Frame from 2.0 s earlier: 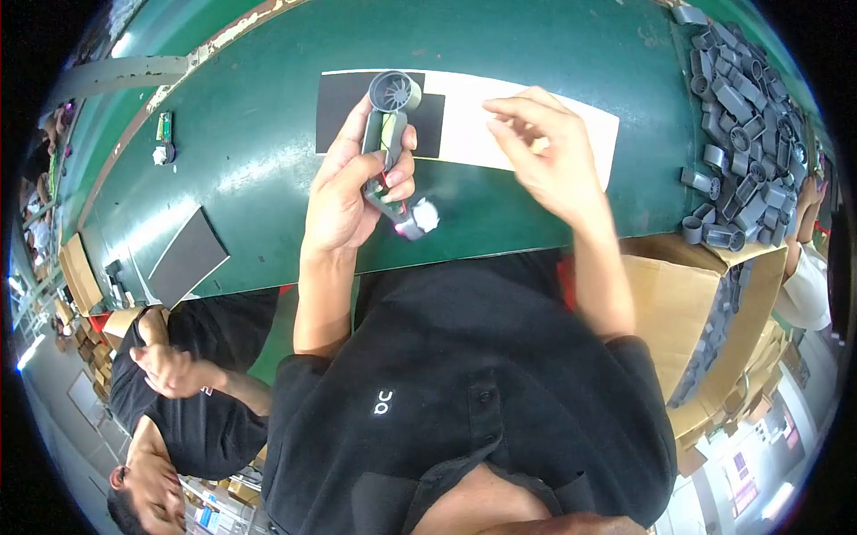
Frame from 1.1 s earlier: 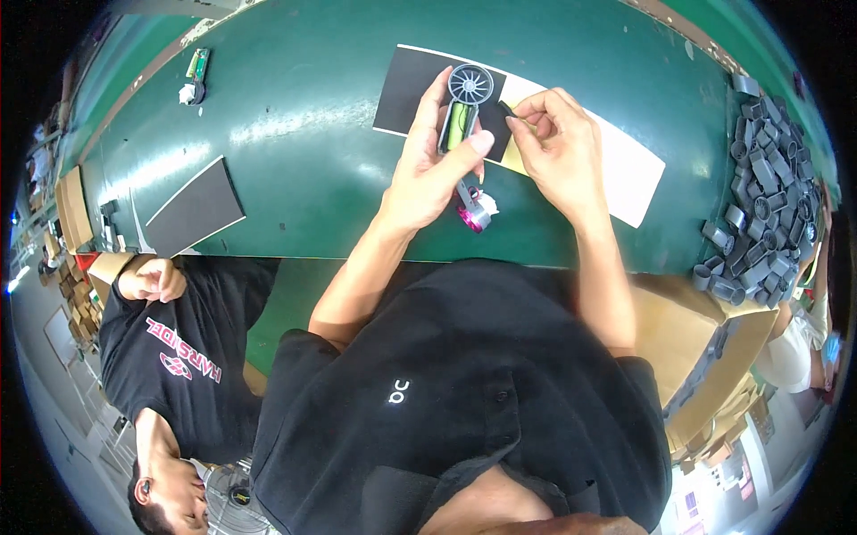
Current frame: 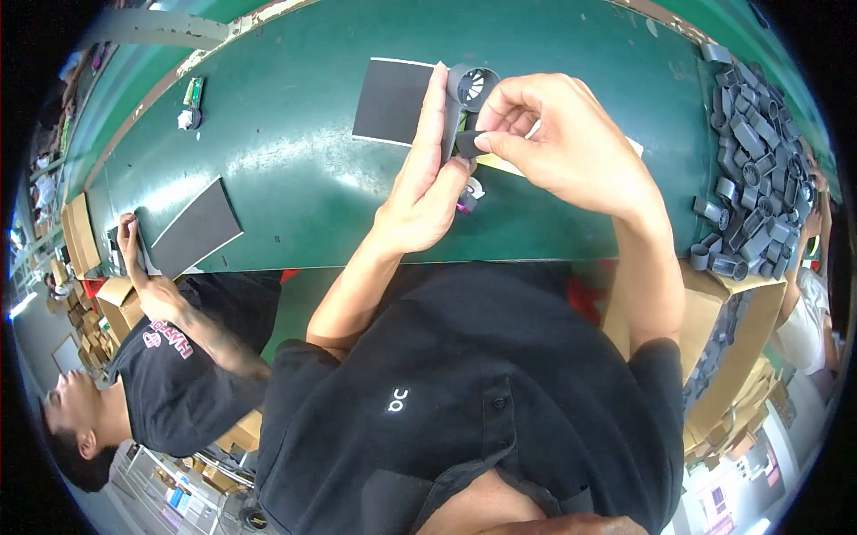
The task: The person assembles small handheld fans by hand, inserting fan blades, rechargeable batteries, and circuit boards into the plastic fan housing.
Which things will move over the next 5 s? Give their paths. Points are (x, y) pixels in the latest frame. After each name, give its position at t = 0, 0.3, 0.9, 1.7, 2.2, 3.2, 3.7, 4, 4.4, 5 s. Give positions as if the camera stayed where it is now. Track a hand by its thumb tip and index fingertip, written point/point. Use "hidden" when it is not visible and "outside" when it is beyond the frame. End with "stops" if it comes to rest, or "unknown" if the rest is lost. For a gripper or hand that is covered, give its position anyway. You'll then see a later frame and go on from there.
gray plastic fan housing: (463, 115) (465, 113) (458, 106) (446, 101) (438, 92) (487, 111) (473, 82) (471, 77) (497, 102) (509, 114)
magenta fan front with circuit board and battery: (470, 195) (474, 191) (478, 184) (473, 188) (465, 189) (482, 177) (494, 168) (501, 154) (554, 138) (546, 122)
small black foam pad: (469, 143) (467, 141) (461, 134) (452, 121) hidden hidden (465, 101) (461, 98) hidden hidden
left hand: (456, 166)/(436, 70) (458, 162)/(433, 71) (456, 150)/(421, 71) (451, 125)/(415, 65) (449, 109)/(414, 54) (469, 137)/(459, 67) (434, 117)/(453, 42) (434, 119)/(426, 41) (477, 137)/(461, 58) (504, 162)/(492, 73)
right hand: (488, 136)/(496, 131) (488, 132)/(500, 131) (478, 117)/(478, 110) (471, 116)/(466, 104) (450, 109)/(452, 83) (472, 114)/(484, 75) (525, 147)/(500, 112) (513, 163)/(500, 134) (551, 137)/(567, 94) (537, 128)/(548, 79)

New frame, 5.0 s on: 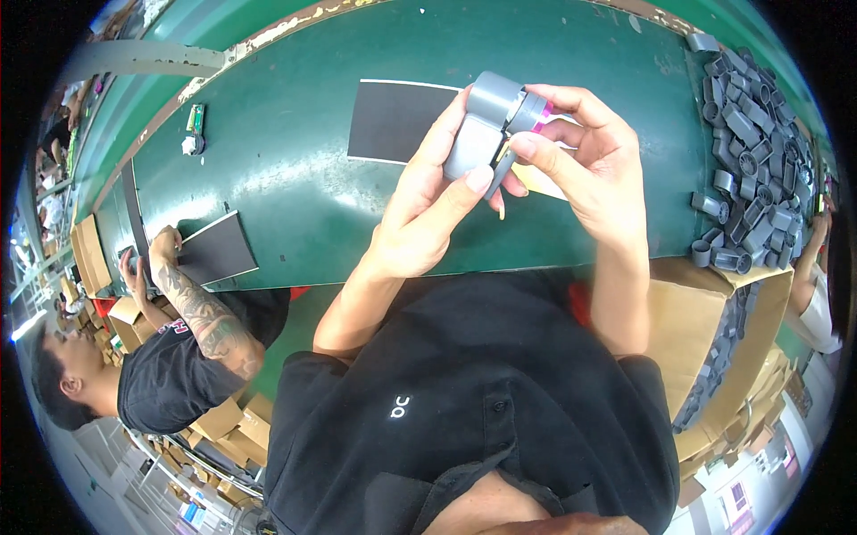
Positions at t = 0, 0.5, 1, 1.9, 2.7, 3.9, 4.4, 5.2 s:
gray plastic fan housing: (479, 130) (496, 134) (531, 161) (468, 114) (543, 63) hidden hidden hidden
magenta fan front with circuit board and battery: (518, 134) (529, 135) (548, 184) (443, 103) (492, 84) outside stops
backing sheet with black foam pads: (415, 123) (415, 123) (415, 123) (415, 123) (415, 123) (415, 123) (522, 137) (529, 105)
left hand: (488, 174)/(472, 87) (495, 177)/(483, 93) (521, 210)/(522, 139) (427, 114)/(481, 109) (494, 112)/(489, 83) outside (415, 128)/(400, 92) (403, 96)/(397, 67)
right hand: (519, 139)/(527, 88) (519, 144)/(521, 96) (583, 79)/(535, 112) outside/(582, 24) (572, 16)/(569, 32) (569, 18)/(578, 37) (555, 30)/(567, 35) (432, 125)/(447, 111)

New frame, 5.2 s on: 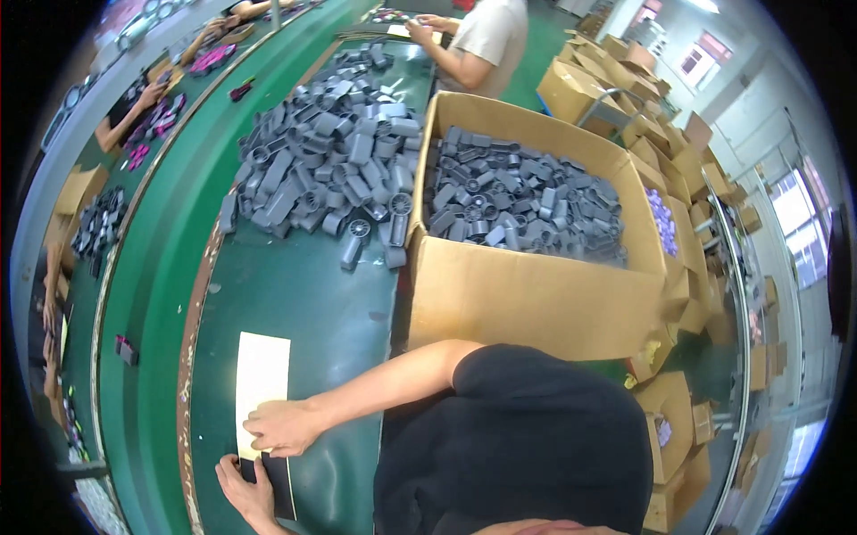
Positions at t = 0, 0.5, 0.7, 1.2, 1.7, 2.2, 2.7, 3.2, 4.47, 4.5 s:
backing sheet with black foam pads: (264, 408) (263, 421) (267, 431) (266, 423) (274, 427) (264, 440) (264, 440) (265, 434) (272, 451) (273, 451)
left hand: (257, 465)/(237, 462) (284, 466)/(252, 461) (290, 470)/(258, 468) (287, 463)/(255, 459) (271, 462)/(250, 458) (248, 377)/(217, 382) (292, 388)/(249, 390) (282, 493)/(258, 512) (307, 483)/(278, 508) (306, 483)/(278, 508)
right hand: (278, 459)/(270, 447) (277, 438)/(267, 432) (273, 434)/(263, 427) (274, 423)/(267, 420) (246, 432)/(247, 428) (217, 399)/(203, 394) (211, 371)/(211, 387) (229, 407)/(243, 405) (260, 434)/(261, 422) (259, 433)/(260, 422)

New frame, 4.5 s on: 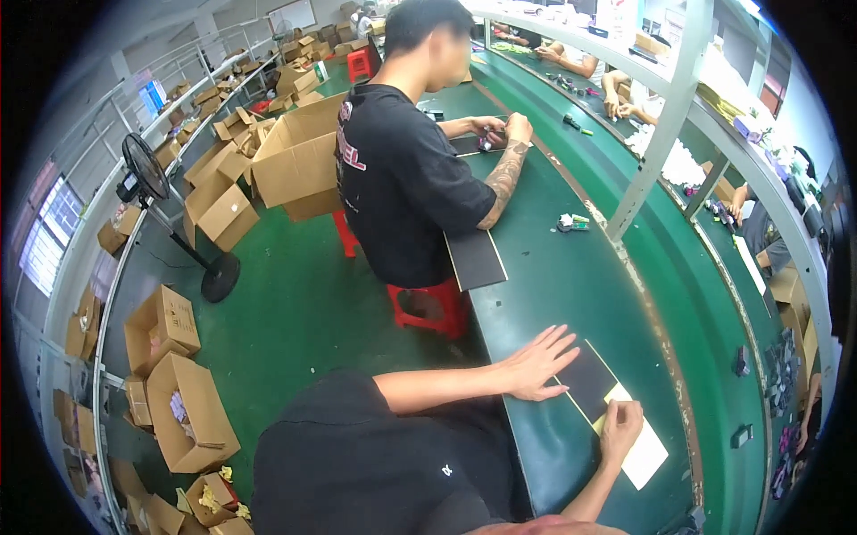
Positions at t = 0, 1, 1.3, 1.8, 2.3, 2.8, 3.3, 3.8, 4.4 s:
backing sheet with black foam pads: (607, 409) (606, 415) (603, 399) (601, 399) (598, 406) (605, 419) (597, 424) (590, 435) (589, 433)
left hand: (564, 388)/(578, 346) (551, 375)/(569, 341) (546, 362)/(566, 332) (549, 353)/(569, 326) (551, 365)/(576, 331) (598, 363)/(617, 341) (624, 383)/(628, 372) (615, 388)/(622, 377) (629, 333)/(629, 326)
right hand: (614, 403)/(616, 413) (603, 393)/(604, 401) (598, 381)/(601, 389) (576, 397)/(589, 388) (583, 399)/(596, 394) (600, 405)/(610, 406) (598, 409)/(605, 411) (594, 417)/(602, 415) (601, 412)/(612, 412)

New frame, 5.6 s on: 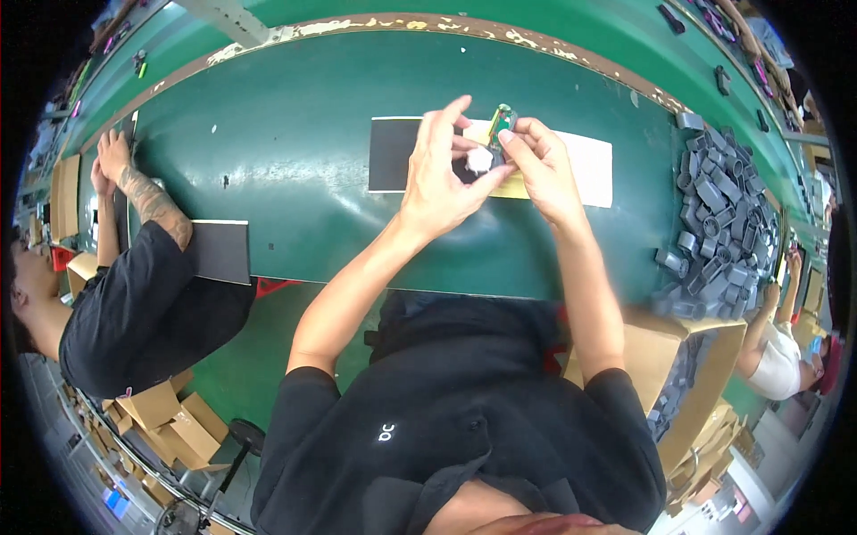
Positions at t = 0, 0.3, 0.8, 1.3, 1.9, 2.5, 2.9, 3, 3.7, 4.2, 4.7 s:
magenta fan front with circuit board and battery: (491, 142) (538, 165) (539, 123) (539, 92) (509, 150) (512, 135) (499, 168) (498, 172) (520, 145) (495, 155) (491, 179)
gray plastic fan housing: (690, 122) (690, 122) (690, 122) (701, 129) (661, 87) (451, 92) (450, 111) (452, 110) (435, 108) (460, 114) (477, 114)
left hand: (505, 172)/(469, 100) (491, 155)/(496, 119) (525, 104)/(539, 77) (686, 152)/(691, 129) (681, 99)/(672, 85) (466, 111)/(440, 73) (471, 125)/(461, 105) (479, 134)/(466, 101) (467, 122)/(450, 93) (461, 118)/(473, 95) (469, 132)/(485, 98)
right hand: (504, 133)/(497, 127) (543, 160)/(558, 136) (505, 141)/(505, 138) (549, 102)/(548, 93) (537, 104)/(540, 101) (514, 94)/(515, 83) (484, 121)/(485, 117) (484, 126)/(487, 120) (521, 121)/(523, 116) (515, 134)/(510, 135) (506, 126)/(504, 127)

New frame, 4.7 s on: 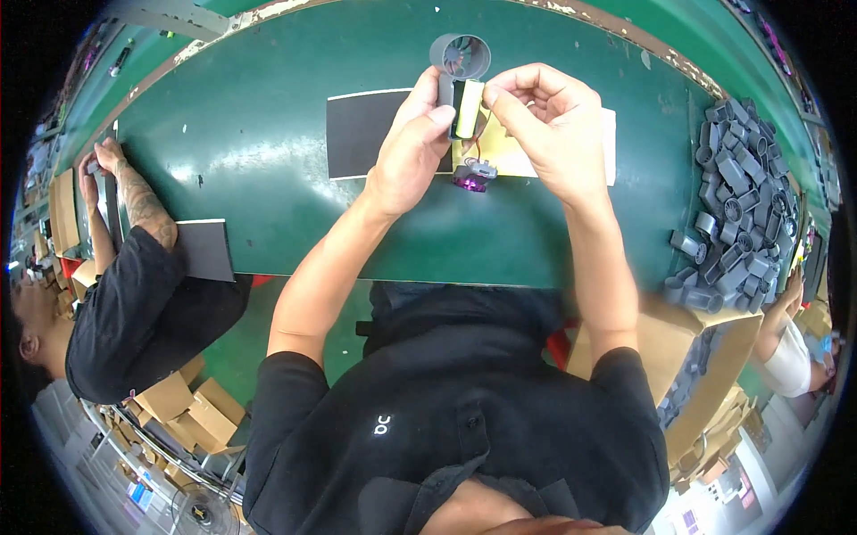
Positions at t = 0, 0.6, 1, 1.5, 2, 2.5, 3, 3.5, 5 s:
magenta fan front with circuit board and battery: (473, 158) (481, 170) (482, 175) (478, 177) (467, 178) (470, 172) (462, 161) (374, 182) (454, 218)
gray plastic fan housing: (455, 80) (463, 84) (468, 89) (475, 89) (464, 87) (463, 83) (450, 83) (353, 100) (428, 155)
small black foam pad: hidden hidden hidden hidden hidden hidden hidden (439, 150) (439, 202)
left hand: (440, 104)/(464, 60) (464, 123)/(426, 38) (468, 125)/(433, 42) (471, 121)/(449, 41) (457, 119)/(438, 42) (456, 131)/(438, 45) (443, 121)/(428, 40) (330, 156)/(364, 46) (430, 190)/(405, 86)
right hand: (488, 93)/(487, 95) (484, 103)/(497, 90) (480, 112)/(491, 102) (477, 118)/(490, 110) (475, 133)/(472, 112) (485, 132)/(472, 99) (627, 123)/(618, 95) (511, 184)/(501, 168) (453, 196)/(463, 185)

